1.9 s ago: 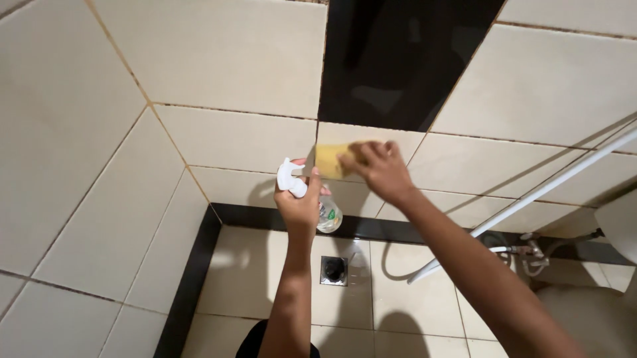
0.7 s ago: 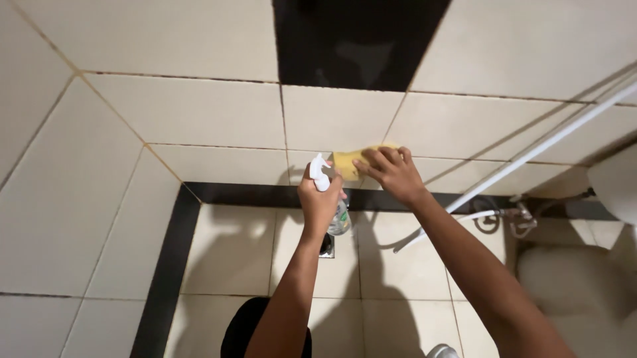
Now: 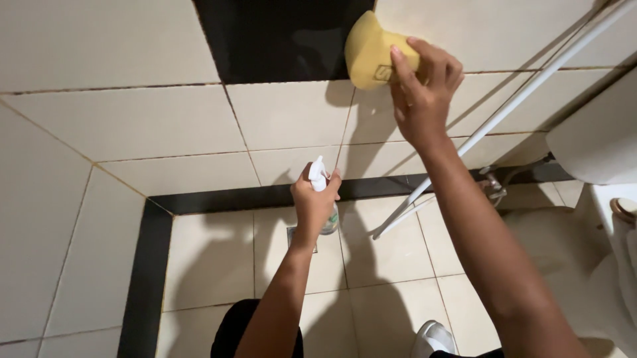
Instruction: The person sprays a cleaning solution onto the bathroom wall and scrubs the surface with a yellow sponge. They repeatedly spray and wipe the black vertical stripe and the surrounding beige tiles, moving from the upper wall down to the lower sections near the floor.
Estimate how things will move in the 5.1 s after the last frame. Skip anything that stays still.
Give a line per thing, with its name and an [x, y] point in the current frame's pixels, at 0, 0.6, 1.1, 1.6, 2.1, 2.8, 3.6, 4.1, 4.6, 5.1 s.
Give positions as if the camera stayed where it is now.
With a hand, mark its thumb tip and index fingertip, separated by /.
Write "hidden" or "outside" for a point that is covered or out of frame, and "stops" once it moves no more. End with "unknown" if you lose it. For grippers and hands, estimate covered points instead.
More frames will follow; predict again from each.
yellow sponge: [382, 55] [347, 143] [408, 51] [382, 107] [388, 93] [414, 35] [399, 13] [306, 120] [305, 31] [253, 87]
clear spray bottle with white trigger: [323, 197] [336, 197] [354, 193] [349, 185] [352, 186] [356, 177] [332, 180] [301, 178] [273, 184] [259, 198]
left hand: [338, 171]/[329, 178] [351, 173]/[344, 165] [370, 168]/[361, 169] [357, 156]/[352, 151] [363, 158]/[358, 149] [370, 153]/[360, 147] [345, 154]/[335, 145] [310, 149]/[299, 141] [273, 151]/[264, 144] [259, 167]/[254, 160]
right hand: [392, 73]/[389, 50] [362, 156]/[343, 142] [427, 69]/[419, 41] [395, 120]/[385, 106] [402, 100]/[393, 86] [424, 66]/[423, 36] [416, 38]/[415, 2] [326, 136]/[304, 120] [327, 65]/[313, 24] [282, 104]/[257, 88]

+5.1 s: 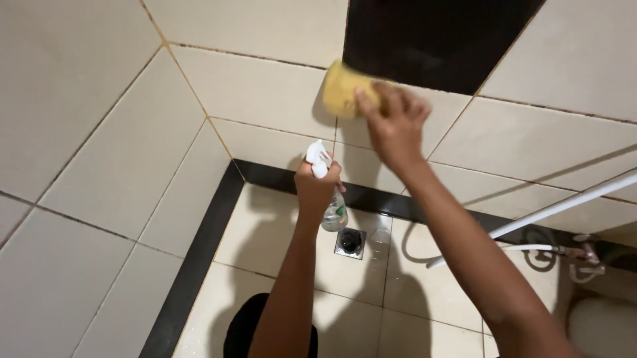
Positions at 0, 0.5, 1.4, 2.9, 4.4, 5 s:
yellow sponge: [352, 92] [345, 119] [415, 136] [415, 139] [342, 169] [381, 79]
clear spray bottle with white trigger: [327, 191] [317, 190] [364, 197] [381, 204] [315, 197] [350, 213]
left hand: [336, 164]/[333, 157] [326, 166]/[322, 155] [375, 175]/[374, 164] [398, 181]/[393, 172] [326, 171]/[320, 163] [368, 190]/[363, 190]
right hand: [373, 113]/[357, 93] [369, 132]/[349, 118] [439, 150]/[418, 134] [439, 148]/[419, 132] [357, 183]/[336, 169] [403, 105]/[391, 79]

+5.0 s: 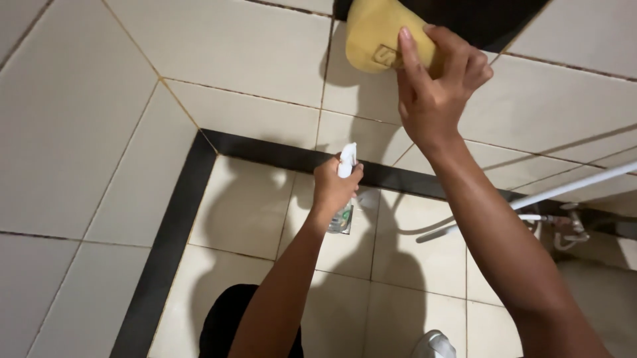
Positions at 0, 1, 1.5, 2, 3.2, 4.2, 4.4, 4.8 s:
yellow sponge: [388, 38] [364, 136] [490, 29] [367, 100] [414, 122] [454, 117] [469, 110] [475, 109]
clear spray bottle with white trigger: [343, 192] [328, 182] [365, 156] [341, 162] [377, 170] [413, 179] [427, 180] [432, 174]
left hand: [363, 167]/[357, 167] [344, 157]/[342, 147] [385, 127]/[380, 130] [355, 134]/[352, 125] [397, 145]/[395, 135] [437, 155]/[436, 145] [448, 157]/[448, 144] [455, 150]/[442, 149]
right hand: [412, 72]/[402, 39] [384, 150]/[362, 132] [496, 54]/[509, 16] [385, 118]/[366, 100] [432, 140]/[416, 121] [471, 138]/[462, 115] [486, 131]/[480, 106] [492, 129]/[489, 102]

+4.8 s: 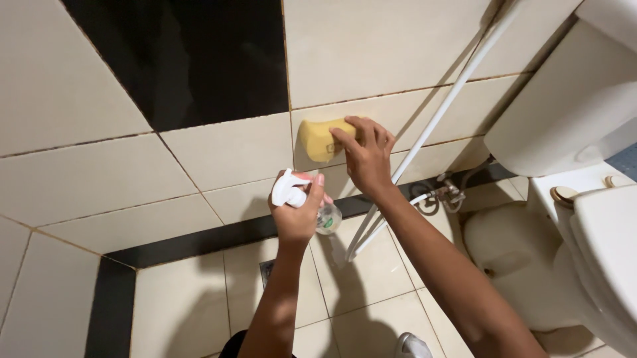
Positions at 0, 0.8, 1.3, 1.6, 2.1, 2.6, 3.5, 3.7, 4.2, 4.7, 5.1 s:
yellow sponge: [327, 138] [293, 108] [298, 69] [260, 63] [208, 139] [179, 129] [135, 111] [145, 158] [169, 176] [208, 179] [256, 181]
clear spray bottle with white trigger: [313, 204] [283, 207] [297, 203] [276, 210] [224, 221] [207, 233] [188, 238] [181, 245] [193, 243] [209, 237] [233, 229]
left hand: [320, 178]/[312, 181] [290, 181]/[283, 170] [303, 174]/[296, 164] [281, 181]/[272, 170] [220, 190]/[209, 184] [202, 197]/[193, 194] [177, 206]/[164, 202] [169, 211]/[158, 209] [182, 210]/[171, 207] [203, 207]/[193, 202] [231, 201]/[221, 193]
right hand: [348, 148]/[333, 130] [315, 123]/[296, 106] [323, 92]/[312, 60] [284, 93]/[274, 61] [238, 145]/[212, 132] [214, 142]/[188, 127] [181, 132]/[148, 109] [187, 165]/[153, 155] [211, 174]/[174, 173] [246, 181]/[210, 179] [287, 184]/[256, 178]

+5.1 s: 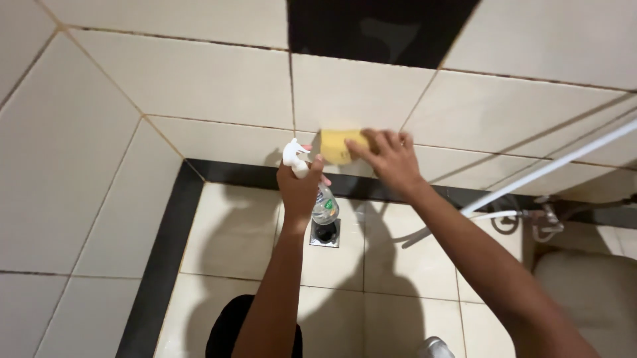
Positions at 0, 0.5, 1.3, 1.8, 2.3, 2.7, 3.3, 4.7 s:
yellow sponge: [345, 145] [419, 81] [488, 57] [422, 128] [426, 130] [426, 130] [396, 142] [385, 145]
clear spray bottle with white trigger: [314, 186] [349, 186] [381, 191] [390, 194] [381, 208] [377, 215] [359, 208] [366, 209]
left hand: [320, 158]/[312, 147] [361, 159]/[357, 151] [396, 168]/[392, 157] [407, 170]/[403, 160] [397, 181]/[393, 183] [390, 184]/[384, 188] [372, 180]/[365, 175] [382, 181]/[375, 175]
right hand: [375, 158]/[347, 143] [436, 100]/[431, 79] [506, 84]/[509, 52] [439, 145]/[430, 127] [441, 148]/[433, 127] [441, 147]/[434, 128] [407, 153]/[400, 139] [400, 155]/[390, 140]

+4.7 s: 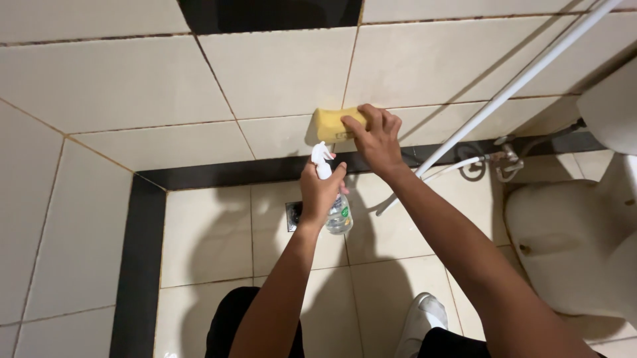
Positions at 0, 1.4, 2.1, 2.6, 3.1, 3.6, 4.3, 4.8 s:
yellow sponge: [341, 124] [353, 97] [315, 146] [234, 107] [287, 156] [290, 113] [373, 93] [438, 157]
clear spray bottle with white trigger: [332, 195] [327, 190] [317, 192] [281, 192] [282, 188] [305, 183] [345, 182] [378, 177]
left hand: [344, 163]/[335, 158] [334, 157]/[326, 154] [320, 159]/[311, 149] [279, 159]/[267, 156] [279, 155]/[267, 150] [307, 154]/[297, 145] [358, 156]/[357, 148] [395, 153]/[391, 142]
right hand: [359, 132]/[345, 118] [360, 120]/[359, 94] [330, 156]/[314, 141] [261, 114]/[237, 97] [312, 162]/[284, 151] [320, 122]/[294, 101] [397, 106]/[386, 75] [455, 166]/[453, 146]

